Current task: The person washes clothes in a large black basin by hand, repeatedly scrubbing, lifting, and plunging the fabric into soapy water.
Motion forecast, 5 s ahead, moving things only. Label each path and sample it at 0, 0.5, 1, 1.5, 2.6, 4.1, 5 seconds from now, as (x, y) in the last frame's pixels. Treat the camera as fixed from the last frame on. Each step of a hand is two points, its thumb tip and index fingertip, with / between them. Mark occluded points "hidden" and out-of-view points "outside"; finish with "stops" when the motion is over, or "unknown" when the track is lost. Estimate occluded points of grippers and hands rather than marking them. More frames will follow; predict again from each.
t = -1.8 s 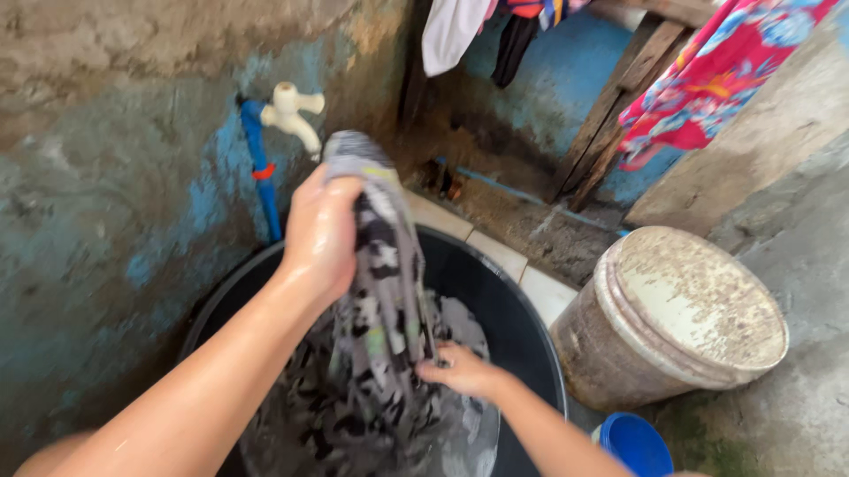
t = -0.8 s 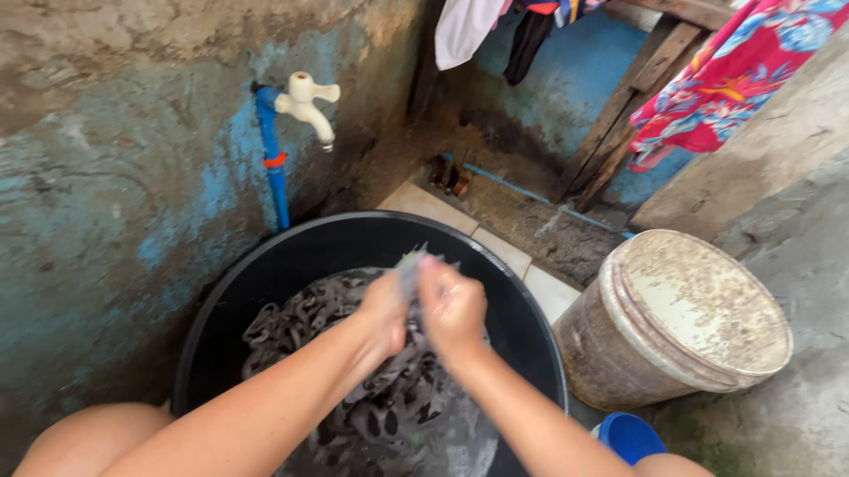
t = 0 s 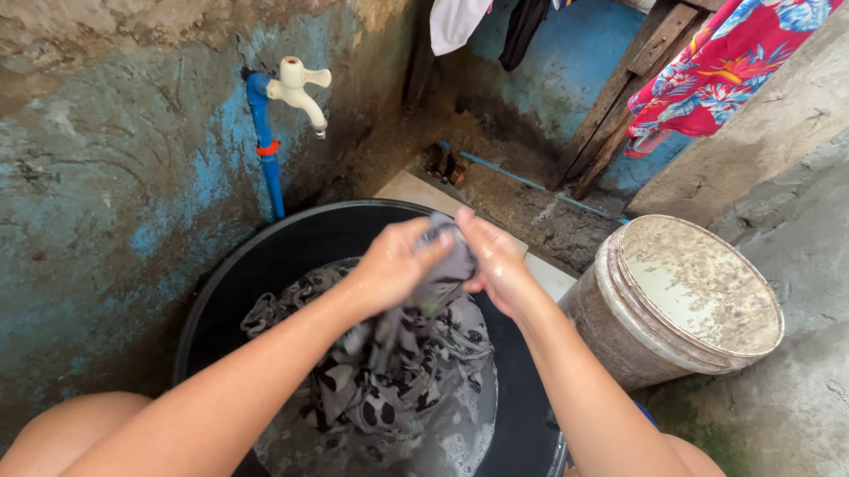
grey cloth with black panda print: (398, 338) (368, 322) (367, 354) (384, 359) (400, 341) (398, 334) (395, 345)
left hand: (451, 240)/(455, 245) (327, 126)/(345, 128) (384, 236)/(418, 254) (429, 253)/(433, 264) (377, 229)/(381, 249) (409, 369)/(389, 291) (379, 206)/(399, 226)
right hand: (465, 218)/(450, 237) (429, 301)/(417, 297) (372, 268)/(378, 276) (446, 250)/(455, 274) (465, 246)/(439, 238) (528, 197)/(501, 197) (449, 313)/(433, 305)

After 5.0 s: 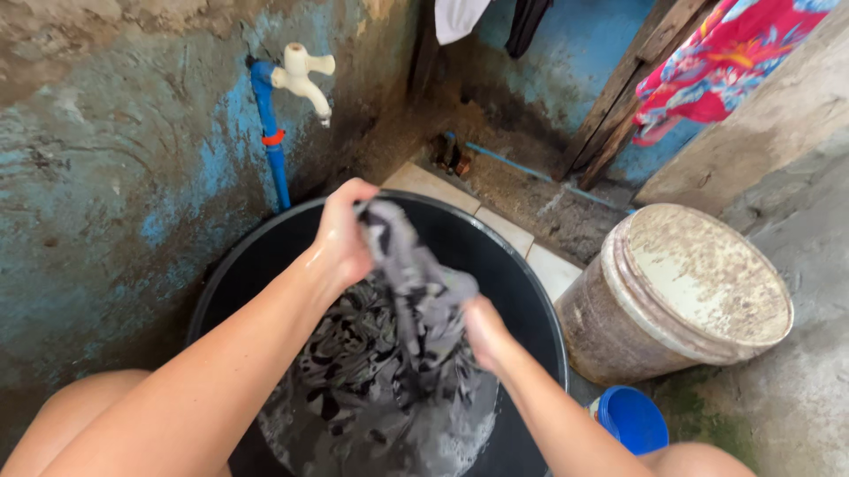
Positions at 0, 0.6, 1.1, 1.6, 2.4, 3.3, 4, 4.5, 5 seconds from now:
grey cloth with black panda print: (398, 331) (367, 322) (381, 343) (401, 330) (389, 349) (374, 349) (375, 350) (390, 327) (375, 314)
left hand: (382, 191)/(402, 212) (408, 247)/(430, 264) (433, 255)/(434, 266) (416, 288)/(409, 271) (436, 241)/(448, 254) (392, 232)/(435, 249) (434, 257)/(445, 266) (385, 223)/(389, 222) (454, 287)/(435, 293)
right hand: (452, 300)/(436, 292) (387, 285)/(403, 274) (441, 253)/(435, 270) (503, 207)/(481, 216) (437, 366)/(441, 344) (434, 215)/(430, 235) (457, 244)/(462, 267) (504, 193)/(479, 204) (449, 200)/(426, 218)

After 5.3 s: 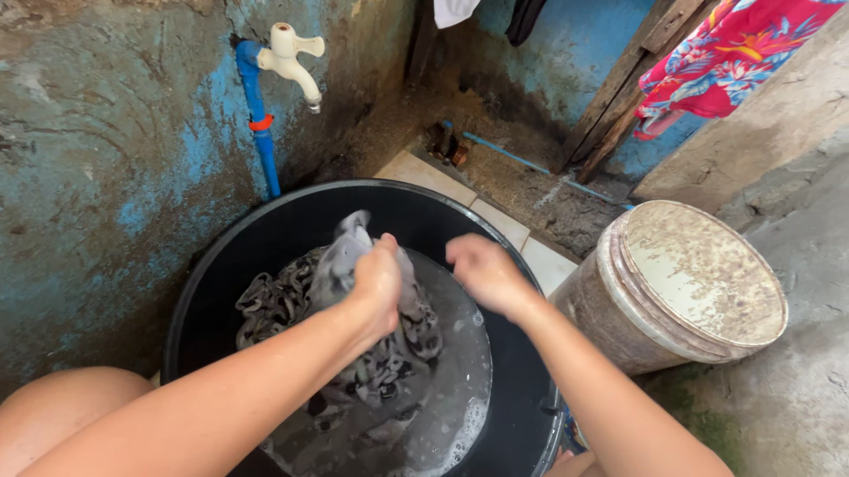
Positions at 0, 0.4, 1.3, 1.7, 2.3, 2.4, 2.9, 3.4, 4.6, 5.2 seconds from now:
grey cloth with black panda print: (358, 311) (364, 319) (351, 333) (343, 324) (371, 327) (364, 333) (363, 323) (346, 327) (357, 334) (348, 337)
left hand: (391, 236)/(406, 253) (368, 172)/(383, 188) (377, 282)/(397, 291) (376, 275)/(405, 287) (373, 240)/(342, 226) (367, 246)/(335, 222) (363, 277)/(352, 243) (346, 333)/(346, 309) (376, 280)/(372, 288) (406, 318)/(416, 328)
right hand: (452, 267)/(441, 260) (415, 344)/(422, 325) (404, 277)/(393, 276) (377, 306)/(379, 284) (482, 242)/(477, 240) (485, 253)/(485, 248) (372, 368)/(378, 317) (413, 319)/(409, 327) (439, 291)/(427, 287) (417, 300)/(429, 307)

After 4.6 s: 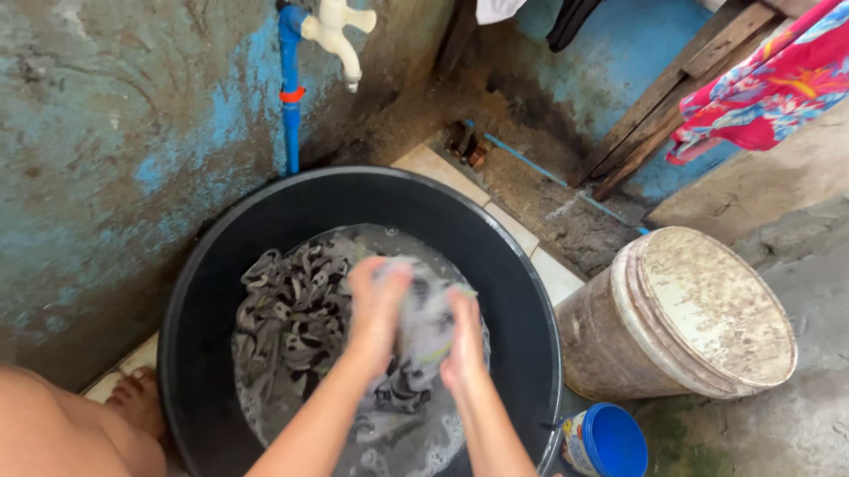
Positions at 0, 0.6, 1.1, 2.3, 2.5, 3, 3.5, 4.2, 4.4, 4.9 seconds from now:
grey cloth with black panda print: (365, 325) (352, 325) (383, 337) (352, 319) (346, 328) (355, 332) (358, 339) (366, 333) (370, 338) (405, 317)
left hand: (394, 272)/(387, 280) (413, 315)/(421, 326) (405, 286)/(398, 267) (396, 344)/(385, 342) (407, 361)/(390, 347) (357, 395)/(334, 355) (350, 394)/(328, 352) (344, 396)/(331, 365) (329, 384)/(296, 357) (362, 401)/(310, 360)
right hand: (456, 293)/(441, 287) (430, 299)/(439, 307) (520, 316)/(532, 314) (382, 333)/(387, 349) (419, 334)/(428, 351) (418, 359)/(428, 326) (441, 347)/(441, 336) (388, 411)/(397, 355) (403, 436)/(401, 407) (615, 203)/(630, 174)

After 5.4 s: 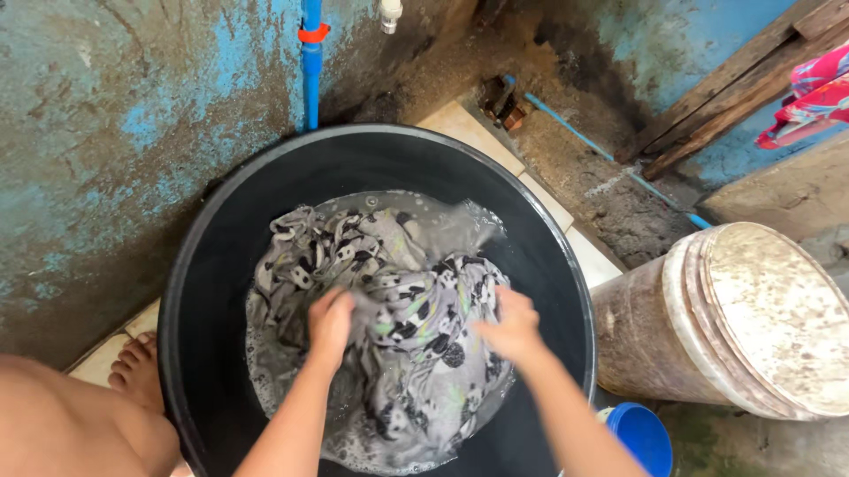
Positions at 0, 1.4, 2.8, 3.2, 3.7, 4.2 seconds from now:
grey cloth with black panda print: (391, 311) (373, 325) (383, 313) (407, 314) (421, 286) (401, 302)
left hand: (348, 301)/(352, 301) (438, 309)/(443, 329) (377, 373)/(366, 344) (407, 336)/(361, 300) (368, 210)/(363, 192) (379, 234)/(369, 205)
right hand: (473, 321)/(495, 281) (460, 289)/(469, 301) (463, 326)/(460, 326) (641, 261)/(628, 240) (625, 166)/(623, 163) (380, 376)/(411, 341)

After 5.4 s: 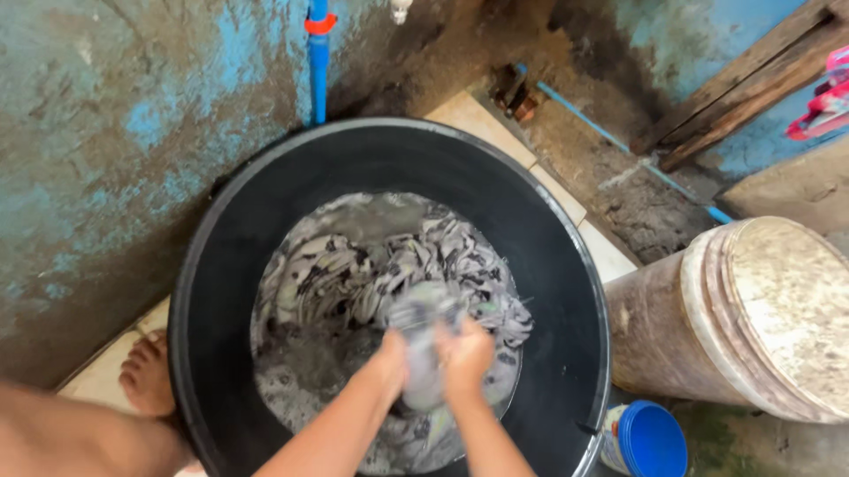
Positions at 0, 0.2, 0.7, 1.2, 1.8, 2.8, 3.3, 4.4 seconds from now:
grey cloth with black panda print: (405, 311) (402, 315) (390, 317) (401, 303) (425, 290) (421, 312) (425, 316) (419, 310)
left hand: (420, 318)/(443, 326) (421, 329)/(437, 337) (471, 370)/(459, 363) (360, 337)/(314, 315) (444, 188)/(441, 152) (412, 255)/(398, 256) (350, 286)/(338, 270) (409, 301)/(413, 322)
right hand: (444, 335)/(452, 337) (432, 351)/(435, 353) (507, 321)/(507, 315) (371, 368)/(405, 313) (398, 366)/(390, 335) (425, 356)/(448, 309) (555, 314)/(553, 326) (509, 339)/(511, 344)

